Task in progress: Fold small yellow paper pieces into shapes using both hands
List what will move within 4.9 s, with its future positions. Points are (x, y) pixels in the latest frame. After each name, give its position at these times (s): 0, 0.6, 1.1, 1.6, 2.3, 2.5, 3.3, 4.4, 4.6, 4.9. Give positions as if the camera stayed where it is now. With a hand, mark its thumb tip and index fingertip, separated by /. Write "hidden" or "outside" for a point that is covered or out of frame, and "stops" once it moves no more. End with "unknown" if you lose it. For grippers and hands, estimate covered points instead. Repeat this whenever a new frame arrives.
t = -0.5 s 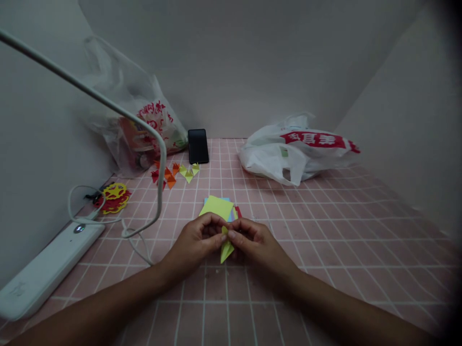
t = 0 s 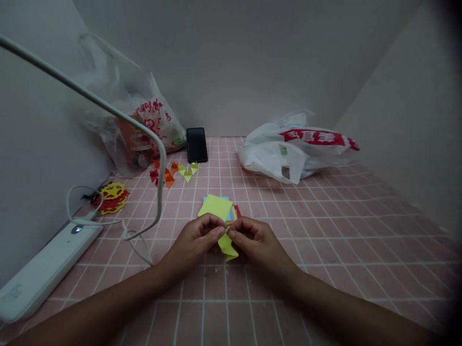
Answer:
small folded yellow paper: (227, 246) (211, 277) (218, 261) (227, 260) (230, 254) (229, 253) (230, 254) (224, 246) (224, 250) (224, 253)
left hand: (227, 229)/(226, 229) (224, 234)/(225, 234) (212, 250)/(215, 255) (226, 247)/(223, 252) (231, 242)/(226, 243) (231, 243)/(224, 242) (229, 237)/(223, 244) (224, 233)/(222, 238) stops
right hand: (226, 233)/(231, 237) (225, 240)/(227, 245) (223, 237)/(226, 244) (227, 243)/(229, 252) (229, 239)/(234, 249) (229, 240)/(234, 249) (229, 238)/(235, 248) (225, 230)/(230, 238) (225, 232)/(230, 240) (222, 234)/(231, 242)

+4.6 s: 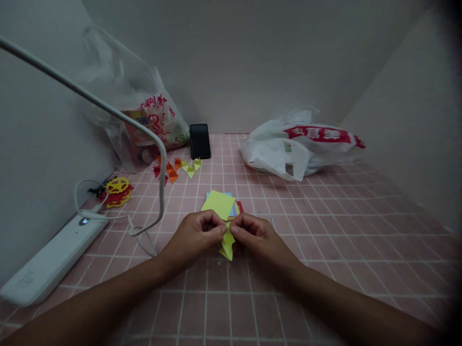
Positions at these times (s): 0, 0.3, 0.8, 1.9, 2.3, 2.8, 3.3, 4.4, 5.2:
right hand: (228, 226)/(233, 234) (226, 228)/(234, 235) (225, 230)/(231, 236) (229, 229)/(233, 235) (226, 231)/(233, 236) (227, 236)/(234, 236) (227, 237)/(231, 236) (228, 231)/(234, 236) (232, 231)/(234, 240)

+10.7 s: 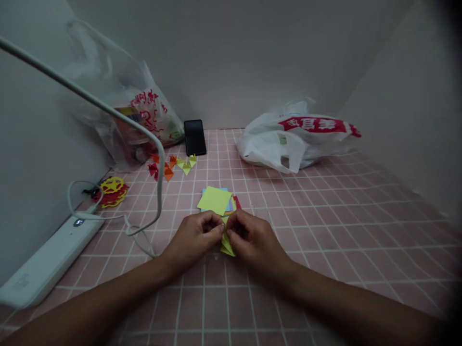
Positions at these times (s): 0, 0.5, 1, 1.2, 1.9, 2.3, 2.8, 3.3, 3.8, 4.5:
left hand: (226, 229)/(224, 233) (229, 224)/(224, 233) (228, 222)/(221, 234) (225, 223)/(222, 234) (225, 216)/(223, 226) (228, 219)/(223, 227) stops
right hand: (229, 230)/(230, 235) (231, 230)/(224, 235) (230, 230)/(220, 237) (229, 226)/(224, 235) (226, 224)/(229, 230) (225, 222)/(229, 229) (225, 224)/(231, 230) (225, 222)/(229, 229) stops

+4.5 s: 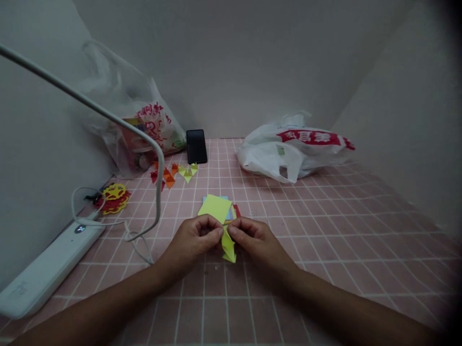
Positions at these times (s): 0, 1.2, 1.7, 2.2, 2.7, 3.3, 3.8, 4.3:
left hand: (228, 231)/(223, 234) (228, 231)/(224, 235) (230, 230)/(224, 237) (229, 232)/(223, 236) (228, 233)/(223, 236) (227, 230)/(223, 237) (227, 232)/(223, 237) (213, 222)/(213, 228)
right hand: (226, 228)/(229, 238) (224, 231)/(229, 239) (225, 230)/(229, 240) (225, 230)/(230, 239) (225, 231)/(230, 240) (224, 230)/(231, 240) (224, 232)/(230, 241) (225, 229)/(227, 229)

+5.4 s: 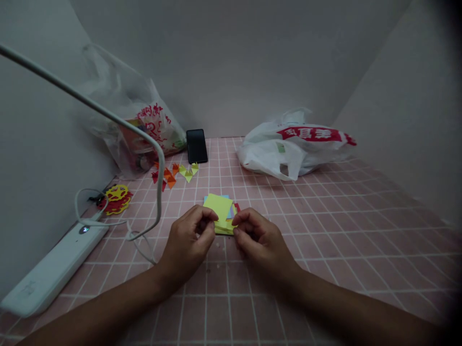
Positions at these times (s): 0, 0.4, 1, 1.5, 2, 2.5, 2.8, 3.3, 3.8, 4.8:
left hand: (213, 223)/(217, 222) (219, 225)/(219, 221) (224, 226)/(221, 228) (225, 225)/(221, 229) (217, 214)/(220, 227) (228, 229)/(227, 224) (230, 230)/(228, 221) (229, 228)/(219, 222) (225, 232)/(224, 231) (221, 231)/(223, 228)
right hand: (235, 230)/(234, 228) (235, 230)/(235, 230) (236, 231)/(233, 228) (236, 231)/(233, 228) (237, 230)/(236, 224) (235, 223)/(237, 219) (233, 220)/(235, 217) (228, 229)/(236, 228) (227, 231)/(233, 233) (232, 231)/(232, 229)

